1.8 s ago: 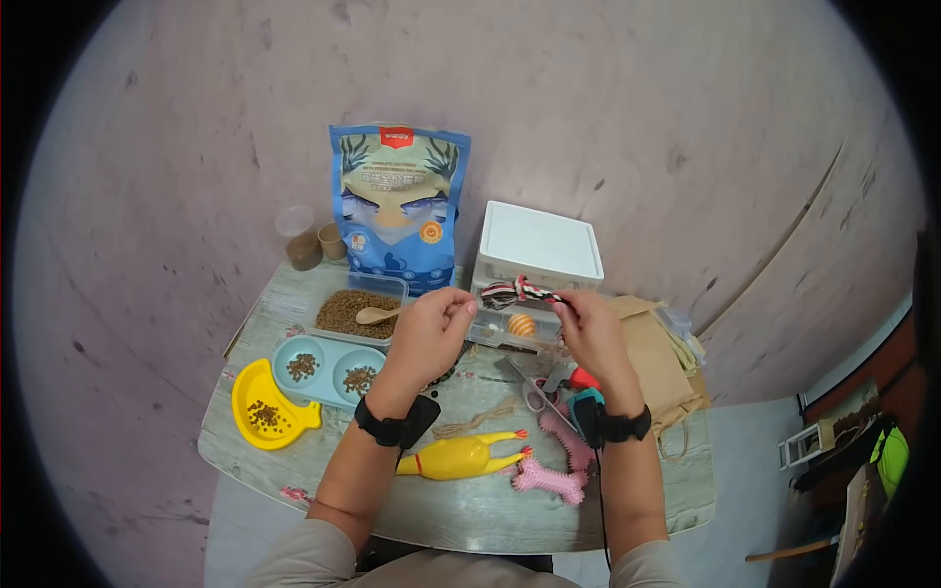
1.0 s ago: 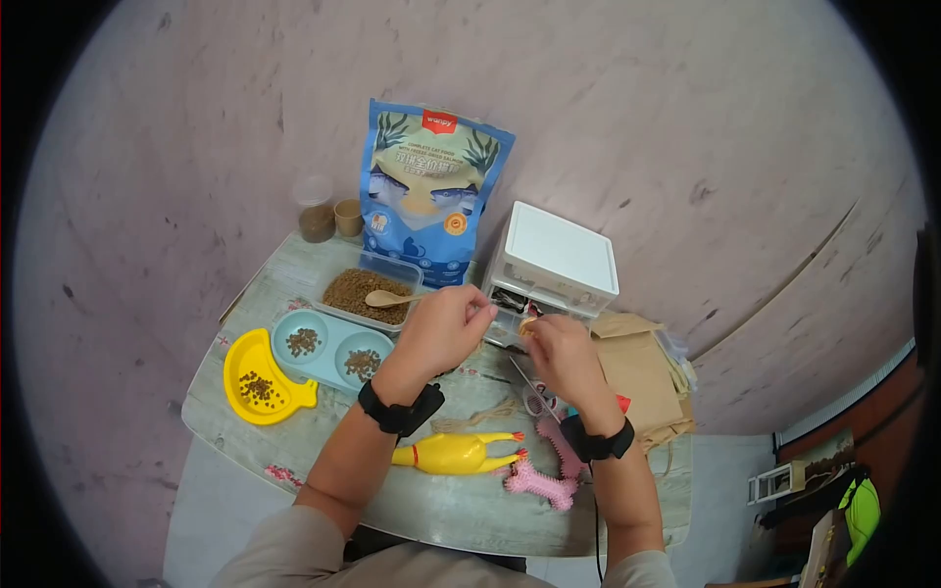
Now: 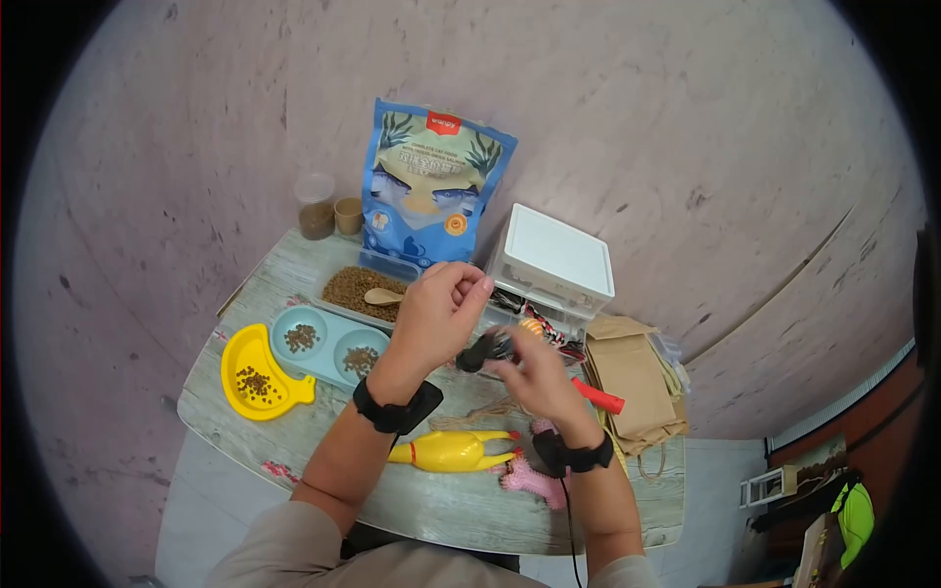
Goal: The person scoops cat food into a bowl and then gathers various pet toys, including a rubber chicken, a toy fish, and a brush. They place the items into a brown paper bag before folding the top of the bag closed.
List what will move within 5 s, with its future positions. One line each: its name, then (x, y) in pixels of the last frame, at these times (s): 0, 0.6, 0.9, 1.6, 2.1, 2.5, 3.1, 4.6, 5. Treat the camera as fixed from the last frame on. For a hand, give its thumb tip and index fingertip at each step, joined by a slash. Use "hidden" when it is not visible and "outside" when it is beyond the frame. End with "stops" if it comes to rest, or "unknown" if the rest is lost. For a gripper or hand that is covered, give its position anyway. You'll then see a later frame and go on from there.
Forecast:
bundled dark gray leash: (488, 350) (544, 371) (545, 361) (529, 309) (524, 308) (526, 316) (529, 322) (604, 344) (604, 344)
left hand: (491, 283)/(480, 279) (546, 355)/(543, 333) (536, 339)/(536, 328) (508, 366)/(506, 331) (507, 372)/(502, 342) (507, 376)/(503, 344) (508, 375)/(504, 342) (458, 394)/(444, 376) (446, 381)/(434, 375)
right hand: (493, 370)/(490, 341) (533, 366)/(534, 342) (525, 370)/(537, 338) (538, 332)/(543, 314) (539, 328)/(541, 311) (539, 347)/(536, 327) (548, 351)/(543, 330) (605, 423)/(619, 385) (612, 419)/(628, 383)

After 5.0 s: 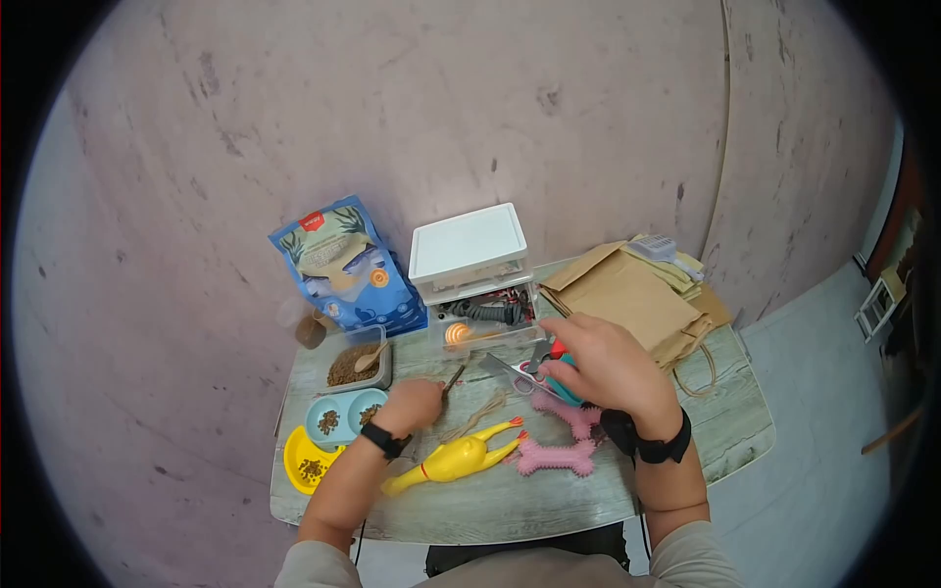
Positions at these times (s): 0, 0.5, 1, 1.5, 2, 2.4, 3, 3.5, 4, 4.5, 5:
thin brown pet collar: (454, 378) (476, 391) (459, 341) (467, 319) hidden hidden hidden hidden hidden hidden hidden
clear plastic drawer: (487, 326) (487, 326) (487, 326) (487, 326) (493, 328) (486, 315) (481, 303) stops
teal pet brush: (562, 384) (562, 384) (562, 384) (562, 384) (562, 384) (562, 384) (562, 384) (569, 378) (582, 385) (615, 457) (611, 460)
left hand: (440, 401)/(432, 401) (450, 420)/(443, 413) (411, 348)/(410, 342) (436, 317)/(434, 313) (460, 330)/(460, 319) (474, 329)/(456, 324) (479, 375)/(459, 372) (480, 477)/(467, 434) (469, 472)/(469, 428) (478, 439)/(474, 393) (444, 403)/(433, 361)
right hand: (550, 371)/(548, 327) (506, 389)/(500, 371) (523, 343)/(532, 343) (545, 334)/(551, 323) (559, 329)/(562, 309) (554, 336)/(558, 313) (555, 337)/(560, 311) (571, 408)/(574, 361) (592, 409)/(597, 377) (625, 488)/(623, 461) (623, 495)/(626, 463)

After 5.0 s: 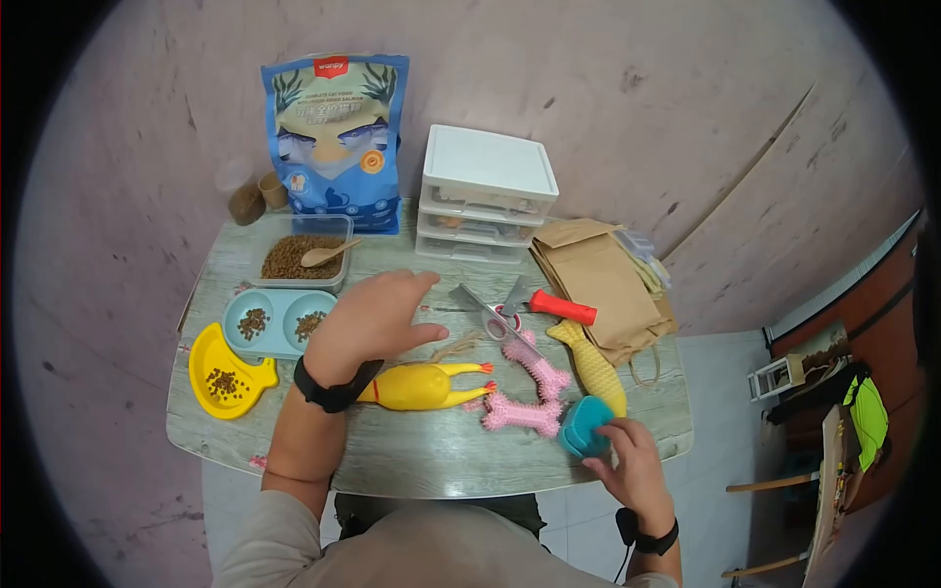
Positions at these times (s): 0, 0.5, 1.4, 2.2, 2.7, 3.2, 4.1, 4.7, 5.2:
clear plastic drawer: (472, 251) (466, 249) (474, 248) (469, 263) (463, 266) (463, 266) (473, 271) (462, 266) (456, 269)
metal grooming comb: (482, 306) hidden hidden hidden (477, 305) (474, 301) (500, 236) (460, 254) (461, 259)
left hand: (441, 334)/(434, 281) (415, 317)/(401, 261) (404, 307)/(393, 252) (388, 293)/(370, 242) (404, 304)/(386, 256) (410, 302)/(394, 262) (448, 310)/(443, 294) (462, 335)/(447, 308) (465, 334)/(450, 303)
right hand: (592, 462)/(606, 432) (471, 249)/(462, 255) (490, 247)/(482, 249) (467, 272)/(456, 275) (501, 339)/(517, 330) (516, 336)/(525, 329) (525, 258)/(525, 259) (490, 271)/(492, 271) (493, 273)/(501, 272)

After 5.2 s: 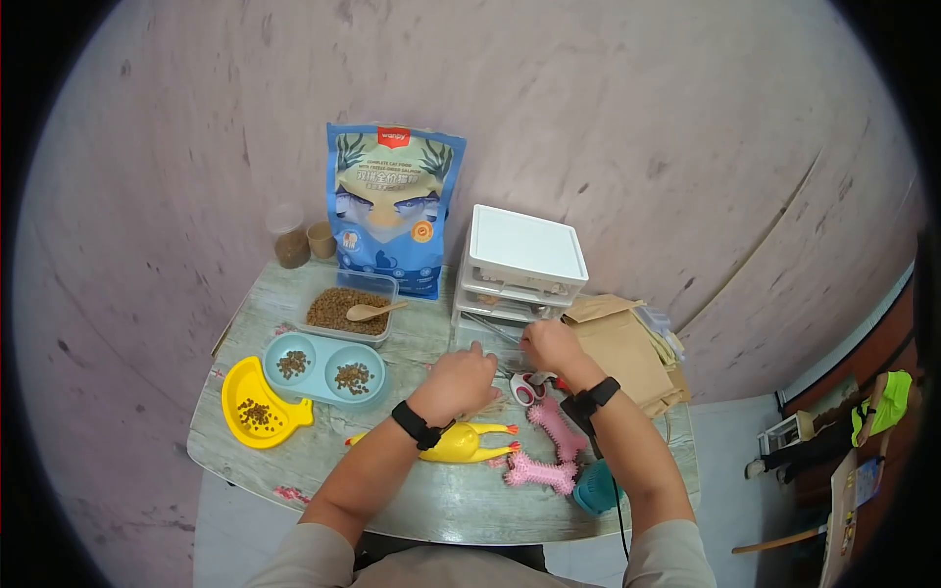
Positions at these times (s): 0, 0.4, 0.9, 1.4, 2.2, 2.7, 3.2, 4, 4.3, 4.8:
red-handled grooming tool: (560, 384) (560, 384) (560, 384) (560, 384) (560, 384) (576, 388) (579, 385) (496, 323) (494, 322) (496, 338)
left hand: (496, 397)/(484, 368) (496, 395)/(484, 368) (497, 395)/(486, 367) (493, 390)/(481, 368) (494, 391)/(484, 362) (490, 383)/(478, 360) (473, 371)/(462, 339) (471, 365)/(452, 353) stops
right hand: (524, 343)/(530, 343) (521, 341)/(532, 340) (527, 338)/(531, 339) (525, 339)/(532, 338) (514, 347)/(515, 346) (581, 402)/(599, 395) (602, 377)/(613, 377) (523, 327)/(528, 317) (523, 331)/(529, 320) (525, 349)/(529, 341)

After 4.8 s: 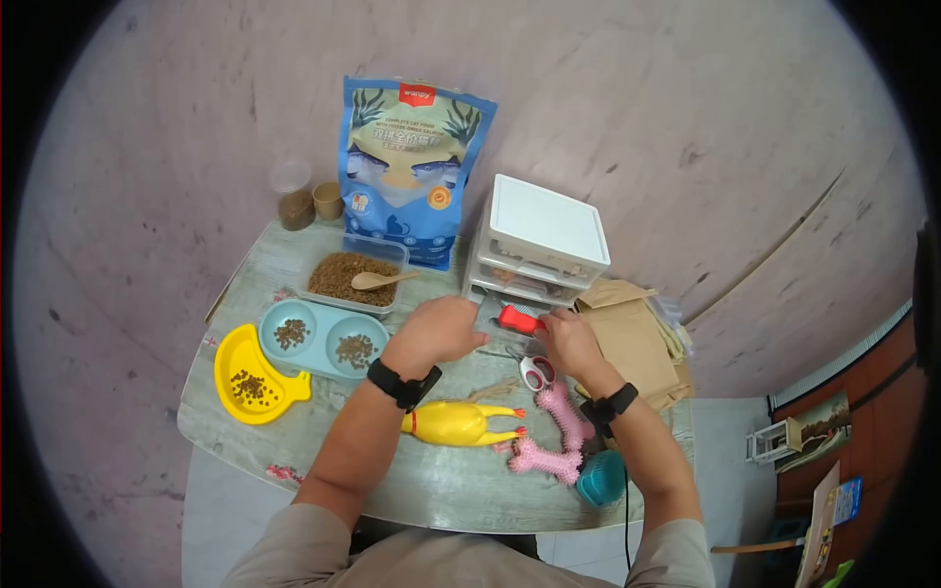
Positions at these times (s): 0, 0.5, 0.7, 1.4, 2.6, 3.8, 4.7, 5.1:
clear plastic drawer: (528, 282) (528, 282) (528, 282) (528, 282) (528, 282) (527, 292) (521, 303) (521, 303)
white and red scissors: (532, 369) (532, 369) (526, 369) (534, 343) hidden hidden hidden hidden
bundle of jute twine: (496, 388) (496, 388) (496, 388) (496, 388) (514, 320) (498, 274) (537, 290) (537, 308)
left hand: (486, 341)/(464, 328) (484, 340)/(465, 325) (484, 342)/(466, 324) (485, 340)/(466, 324) (503, 337)/(492, 332) (474, 283)/(459, 278) (489, 302)/(481, 281) (491, 311)/(485, 287)
right hand: (538, 330)/(542, 322) (524, 336)/(528, 335) (530, 372)/(539, 369) (539, 356)/(547, 347) (535, 318)/(538, 314) (531, 304)/(524, 307) (565, 308)/(567, 311) (553, 295)/(555, 295)

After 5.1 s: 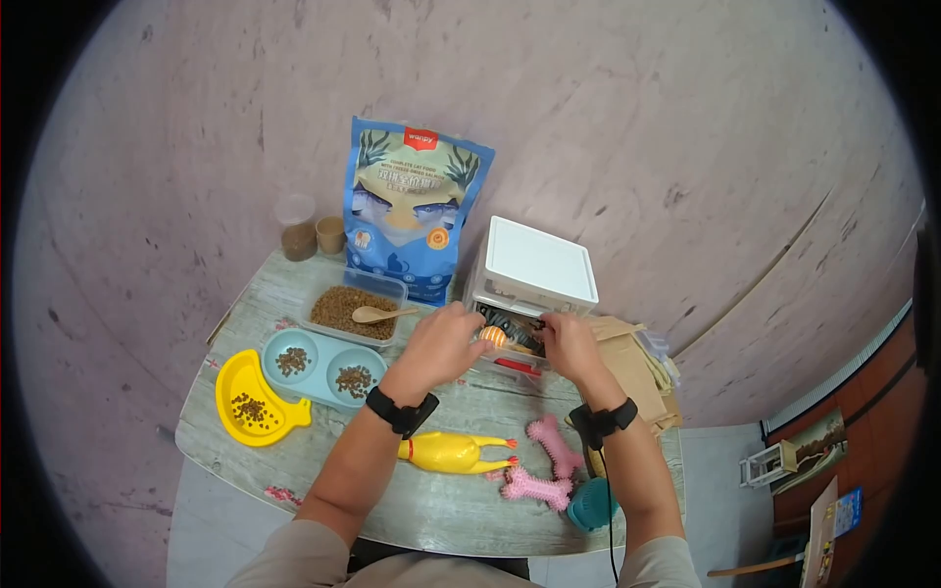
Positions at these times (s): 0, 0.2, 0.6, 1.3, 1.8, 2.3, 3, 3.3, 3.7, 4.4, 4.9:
clear plastic drawer: (513, 338) (513, 338) (521, 334) (518, 317) (518, 317) (518, 317) (518, 317) (518, 317) (518, 317) (518, 317) hidden
clear plastic drawer: (507, 367) (507, 367) (507, 367) (512, 350) (509, 336) (514, 337) (514, 337) (514, 337) (514, 337) hidden hidden
yellow rubber chicken: (444, 453) (444, 453) (444, 453) (444, 453) (444, 453) (444, 453) (495, 423) (516, 417) (524, 411) (562, 435) (562, 435)
brown paper bag: (629, 372) (629, 372) (629, 372) (629, 372) (629, 372) (629, 372) (629, 372) (620, 376) (655, 388) (630, 431) (623, 434)
left hand: (485, 346)/(480, 324) (482, 343)/(475, 321) (478, 341)/(469, 320) (476, 345)/(470, 326) (476, 346)/(469, 326) (484, 389)/(480, 356) (483, 444)/(492, 404) (501, 437)/(508, 399) (509, 430)/(514, 386) (520, 324)/(532, 337) (515, 326)/(512, 321)
right hand: (544, 331)/(546, 332) (550, 349)/(547, 345) (530, 370)/(524, 361) (518, 380)/(510, 370) (530, 372)/(526, 345) (593, 534)/(613, 492) (654, 450)/(670, 427) (644, 417)/(645, 408) (725, 386)/(726, 379) (716, 452)/(727, 445) (717, 460)/(738, 444)

